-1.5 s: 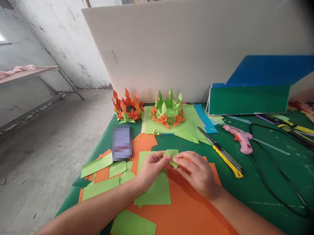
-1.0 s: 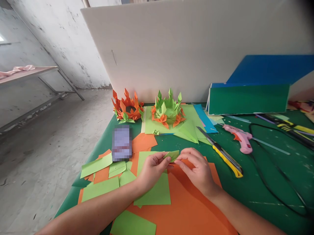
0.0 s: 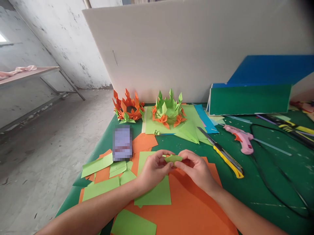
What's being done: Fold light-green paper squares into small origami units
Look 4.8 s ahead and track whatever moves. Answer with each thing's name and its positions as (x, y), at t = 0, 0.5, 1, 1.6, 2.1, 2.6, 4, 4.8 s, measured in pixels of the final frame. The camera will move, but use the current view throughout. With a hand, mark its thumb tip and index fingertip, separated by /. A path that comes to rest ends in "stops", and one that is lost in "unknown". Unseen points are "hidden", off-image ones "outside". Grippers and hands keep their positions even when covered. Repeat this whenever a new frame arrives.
small light-green origami unit: (173, 159) (175, 159) (174, 164) (175, 161) (175, 165) (175, 166) (172, 164) (172, 166)
left hand: (176, 162)/(175, 157) (181, 167)/(173, 154) (176, 172)/(174, 162) (177, 161)/(171, 163) (178, 160)/(170, 164) (176, 159)/(171, 164) (176, 164)/(170, 165) (178, 167)/(171, 166)
right hand: (175, 161)/(181, 167) (179, 160)/(184, 166) (174, 166)/(175, 168) (179, 159)/(181, 160) (180, 164)/(178, 165) (179, 163)/(177, 165) (178, 161)/(182, 169) (177, 164)/(176, 165)

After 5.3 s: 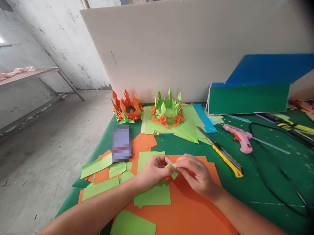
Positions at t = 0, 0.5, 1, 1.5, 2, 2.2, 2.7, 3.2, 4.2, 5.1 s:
small light-green origami unit: (173, 170) (178, 164) (176, 167) (176, 170) (177, 174) (178, 174) (179, 176) (179, 178) (178, 177) (178, 174)
left hand: (178, 167)/(171, 167) (176, 163)/(174, 163) (175, 162)/(172, 161) (175, 166)/(175, 166) (176, 170)/(176, 170) (178, 171)/(177, 171) (178, 172)/(179, 171) (177, 174)/(177, 174) (173, 175)/(174, 176) (168, 170)/(171, 176)
right hand: (180, 167)/(175, 169) (185, 159)/(179, 156) (178, 164)/(174, 162) (177, 167)/(177, 164) (179, 169)/(182, 172) (179, 171)/(183, 174) (179, 173)/(183, 176) (180, 174)/(181, 176) (179, 173)/(181, 176) (178, 171)/(181, 172)

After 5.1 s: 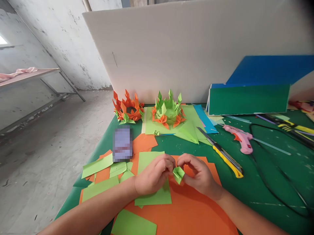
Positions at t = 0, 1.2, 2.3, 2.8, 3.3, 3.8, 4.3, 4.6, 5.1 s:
small light-green origami unit: (179, 174) (176, 166) (177, 168) (175, 170) (174, 162) (174, 162) (174, 163) (175, 165) (177, 165)
left hand: (169, 170)/(172, 175) (177, 165)/(176, 164) (171, 167)/(177, 165) (173, 168)/(174, 168) (174, 161)/(166, 157) (166, 163)/(169, 169) (166, 165)/(171, 169) (166, 166)/(173, 165) (173, 172)/(172, 171)
right hand: (179, 171)/(181, 172) (176, 165)/(182, 167) (177, 164)/(179, 164) (175, 166)/(177, 165) (177, 161)/(178, 160) (178, 159)/(178, 169) (177, 161)/(179, 167) (175, 161)/(176, 166) (177, 158)/(178, 163)

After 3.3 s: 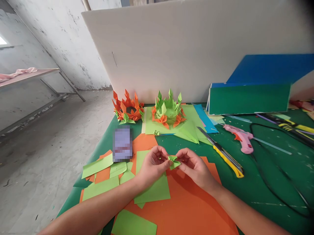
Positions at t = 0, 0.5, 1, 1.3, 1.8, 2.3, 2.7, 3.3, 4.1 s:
left hand: (174, 161)/(166, 157) (166, 163)/(169, 169) (166, 165)/(171, 169) (166, 166)/(174, 165) (173, 172)/(173, 171) (172, 165)/(174, 160) (176, 163)/(174, 158) (176, 159)/(177, 160) (175, 161)/(177, 155)
right hand: (177, 161)/(178, 160) (178, 159)/(178, 169) (177, 161)/(179, 167) (175, 161)/(177, 166) (177, 158)/(178, 163) (179, 156)/(179, 160) (179, 158)/(180, 162) (181, 164)/(178, 168) (178, 161)/(178, 163)

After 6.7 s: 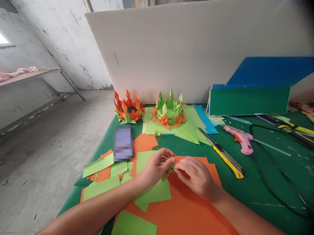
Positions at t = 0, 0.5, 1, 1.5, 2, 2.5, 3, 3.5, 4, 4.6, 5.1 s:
small light-green origami unit: (171, 168) (176, 157) (177, 162) (169, 149) (152, 136) stops
creased light-green paper square: (188, 133) (188, 133) (188, 133) (188, 133) (187, 132) (185, 130) (171, 151) (170, 158) (173, 166) (176, 164) (176, 162)
left hand: (176, 157)/(173, 160) (177, 161)/(175, 155) (178, 161)/(180, 159) (168, 149)/(169, 147) (156, 142)/(151, 130) (161, 143)/(162, 136) (168, 154)/(166, 140) (166, 148)/(170, 150) (172, 155)/(171, 162) (180, 165)/(178, 173) (176, 159)/(168, 166)
right hand: (178, 168)/(175, 173) (181, 159)/(180, 162) (183, 163)/(179, 167) (185, 153)/(182, 146) (186, 148)/(189, 138) (192, 149)/(190, 135) (182, 163)/(178, 146) (190, 159)/(173, 157) (182, 172)/(175, 175) (179, 163)/(181, 168) (181, 161)/(183, 151)

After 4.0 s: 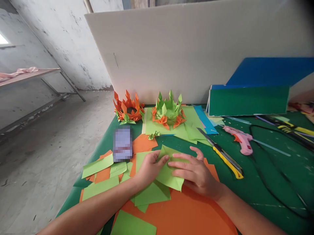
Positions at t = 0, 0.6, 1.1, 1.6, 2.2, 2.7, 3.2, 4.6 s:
creased light-green paper square: (172, 167) (175, 165) (175, 163) (177, 159) (177, 160) (178, 160) (178, 159) (176, 157)
left hand: (171, 155)/(170, 162) (180, 166)/(177, 174) (175, 160)/(167, 166) (174, 159)/(171, 163) (172, 157)/(167, 159) (171, 156)/(168, 159) (171, 156)/(167, 159) (170, 159)/(175, 153)
right hand: (181, 172)/(174, 176) (178, 163)/(180, 168) (180, 161)/(183, 152) (178, 165)/(171, 158) (177, 161)/(171, 155) (177, 161)/(171, 155) (178, 159)/(174, 158) (180, 155)/(193, 167)

